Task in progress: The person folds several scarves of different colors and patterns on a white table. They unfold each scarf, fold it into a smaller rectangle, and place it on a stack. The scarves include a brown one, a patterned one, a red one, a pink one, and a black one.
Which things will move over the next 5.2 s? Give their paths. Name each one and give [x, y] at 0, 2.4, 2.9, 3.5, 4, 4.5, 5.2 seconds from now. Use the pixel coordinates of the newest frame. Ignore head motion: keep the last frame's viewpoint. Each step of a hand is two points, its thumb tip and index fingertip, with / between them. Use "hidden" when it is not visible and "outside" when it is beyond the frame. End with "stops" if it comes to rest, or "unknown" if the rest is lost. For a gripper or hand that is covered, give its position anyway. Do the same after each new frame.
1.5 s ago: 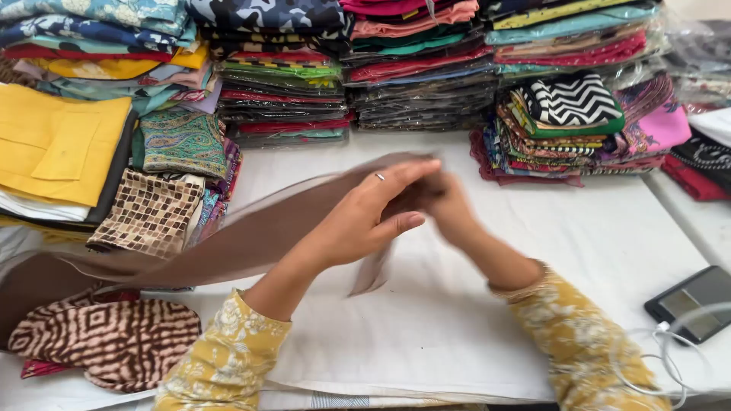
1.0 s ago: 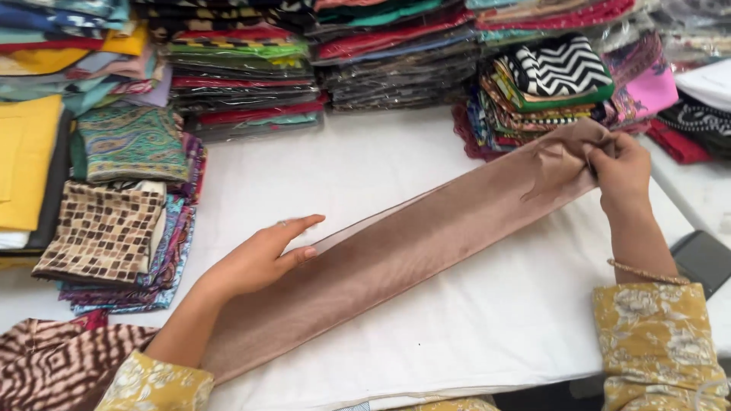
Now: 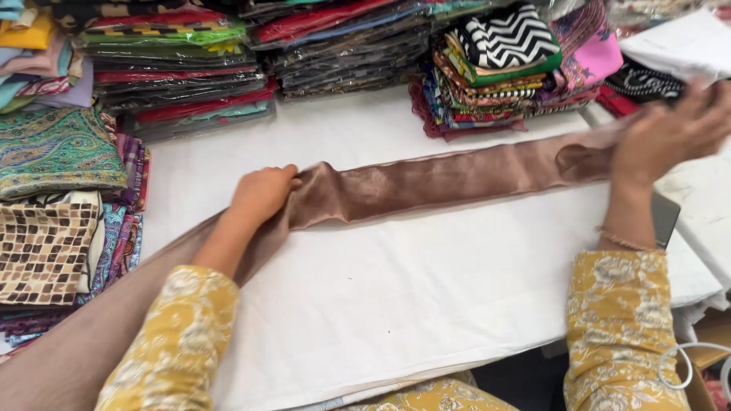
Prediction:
brown satin scarf: [308, 203] [267, 265] [360, 225] [381, 216] [369, 219] [366, 223] [333, 227]
left hand: [297, 180]/[290, 180] [27, 250]/[23, 180] [337, 208]/[327, 170] [250, 235]/[250, 203] [241, 263]/[237, 220] [232, 266]/[228, 220] [102, 272]/[95, 255]
right hand: [660, 118]/[688, 84] [377, 264]/[356, 240] [383, 256]/[385, 200] [450, 186]/[446, 152] [486, 164]/[504, 123] [568, 109]/[561, 110] [516, 142]/[515, 135]

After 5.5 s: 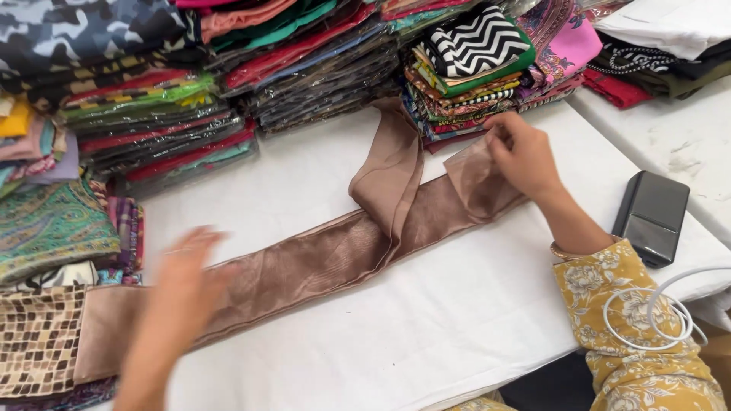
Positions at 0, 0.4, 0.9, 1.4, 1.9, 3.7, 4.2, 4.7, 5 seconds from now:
brown satin scarf: [308, 263] [290, 268] [294, 272] [289, 272] [295, 270] [384, 244] [329, 239] [318, 257] [322, 249]
left hand: [230, 270]/[218, 236] [442, 182]/[431, 145] [421, 179]/[433, 143] [451, 224]/[458, 209] [455, 228]/[471, 209] [150, 282]/[136, 268] unknown
right hand: [490, 137]/[490, 125] [466, 170]/[462, 158] [476, 156]/[466, 161] [469, 192]/[466, 149] [504, 132]/[506, 130] unknown

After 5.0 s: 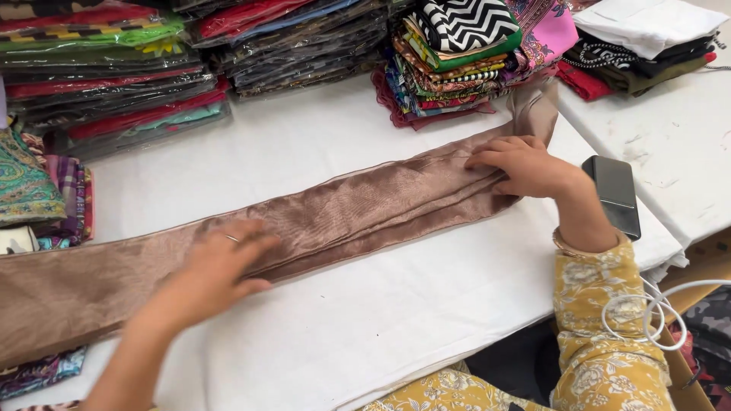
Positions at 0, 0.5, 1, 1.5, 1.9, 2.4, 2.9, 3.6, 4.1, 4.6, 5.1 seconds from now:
brown satin scarf: [297, 228] [307, 231] [317, 225] [301, 229] [294, 229] [282, 233] [301, 234] [310, 228] [308, 229] [247, 244] [195, 260]
left hand: [270, 285]/[276, 235] [287, 272]/[299, 254] [310, 281]/[312, 252] [306, 286]/[314, 258] [305, 283]/[311, 259] [291, 279]/[296, 261] [298, 277]/[296, 261] [309, 281]/[305, 251] [307, 282]/[308, 254] [312, 281]/[312, 255] [322, 294]/[308, 265]
right hand: [494, 194]/[466, 165] [571, 181]/[552, 166] [622, 147]/[620, 127] [524, 163]/[531, 136] [576, 135]/[582, 110] [411, 240]/[399, 221] [442, 223]/[433, 211] [524, 157]/[526, 134] [548, 162]/[561, 150] [388, 140]/[383, 114] [193, 167]/[183, 157]

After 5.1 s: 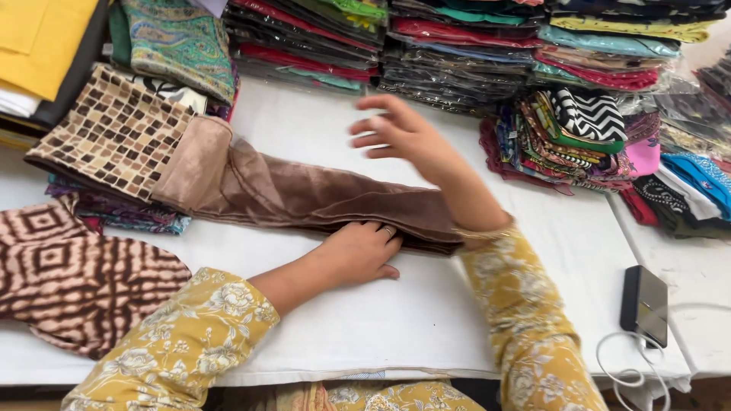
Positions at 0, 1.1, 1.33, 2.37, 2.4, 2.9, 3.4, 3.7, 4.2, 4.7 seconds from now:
brown satin scarf: [314, 196] [408, 208] [408, 209] [408, 206] [410, 206] [346, 187] [335, 181] [332, 178] [379, 190] [355, 192]
left hand: [398, 277]/[388, 247] [409, 259]/[410, 239] [387, 221]/[383, 205] [390, 255]/[391, 217] [391, 255]/[392, 216] [396, 256]/[388, 229] [396, 252]/[383, 234] [381, 207]/[374, 204] [399, 209]/[384, 180] [405, 265]/[386, 223]
right hand: [374, 120]/[360, 109] [533, 215]/[538, 189] [529, 217]/[538, 189] [544, 206]/[547, 175] [546, 202]/[550, 170] [357, 141]/[355, 92] [379, 141]/[369, 119] [430, 206]/[404, 182] [441, 197]/[429, 191] [374, 169]/[358, 165]

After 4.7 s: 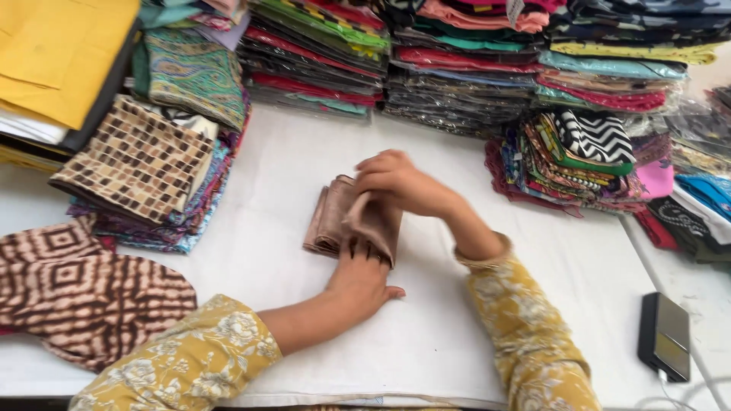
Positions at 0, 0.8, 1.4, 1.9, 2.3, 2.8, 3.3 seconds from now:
brown satin scarf: [354, 219] [394, 232] [416, 202] [562, 124] [609, 127] [607, 126] [584, 147]
left hand: [403, 293]/[385, 250] [375, 207]/[361, 170] [365, 196]/[364, 193] [388, 232]/[391, 227] [394, 266]/[399, 248] [397, 267]/[398, 255] [395, 266]/[397, 254]
right hand: [372, 198]/[356, 194] [384, 207]/[373, 193] [447, 232]/[410, 206] [562, 145]/[574, 138] [602, 165]/[594, 140] [619, 115]/[607, 113] [565, 129]/[565, 132]

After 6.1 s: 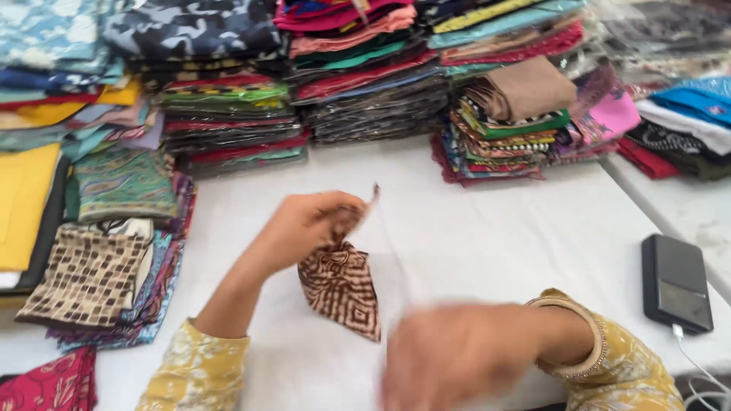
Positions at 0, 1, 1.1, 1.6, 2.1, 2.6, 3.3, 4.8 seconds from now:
brown and cream geometric patterned scarf: [339, 280] [332, 175] [321, 148] [339, 238] [338, 231] [342, 229] [334, 233] [295, 237]
left hand: [340, 215]/[356, 203] [240, 148]/[239, 142] [230, 144]/[228, 137] [273, 270]/[279, 269] [273, 222]/[273, 218] [279, 219]/[272, 216] [338, 258]/[341, 230] [274, 210]/[273, 204]
right hand: [423, 368]/[397, 343] [447, 135]/[443, 130] [453, 129]/[448, 124] [431, 251]/[424, 253] [413, 206]/[414, 200] [412, 198]/[418, 195] [395, 222]/[397, 194] [312, 218]/[307, 211]

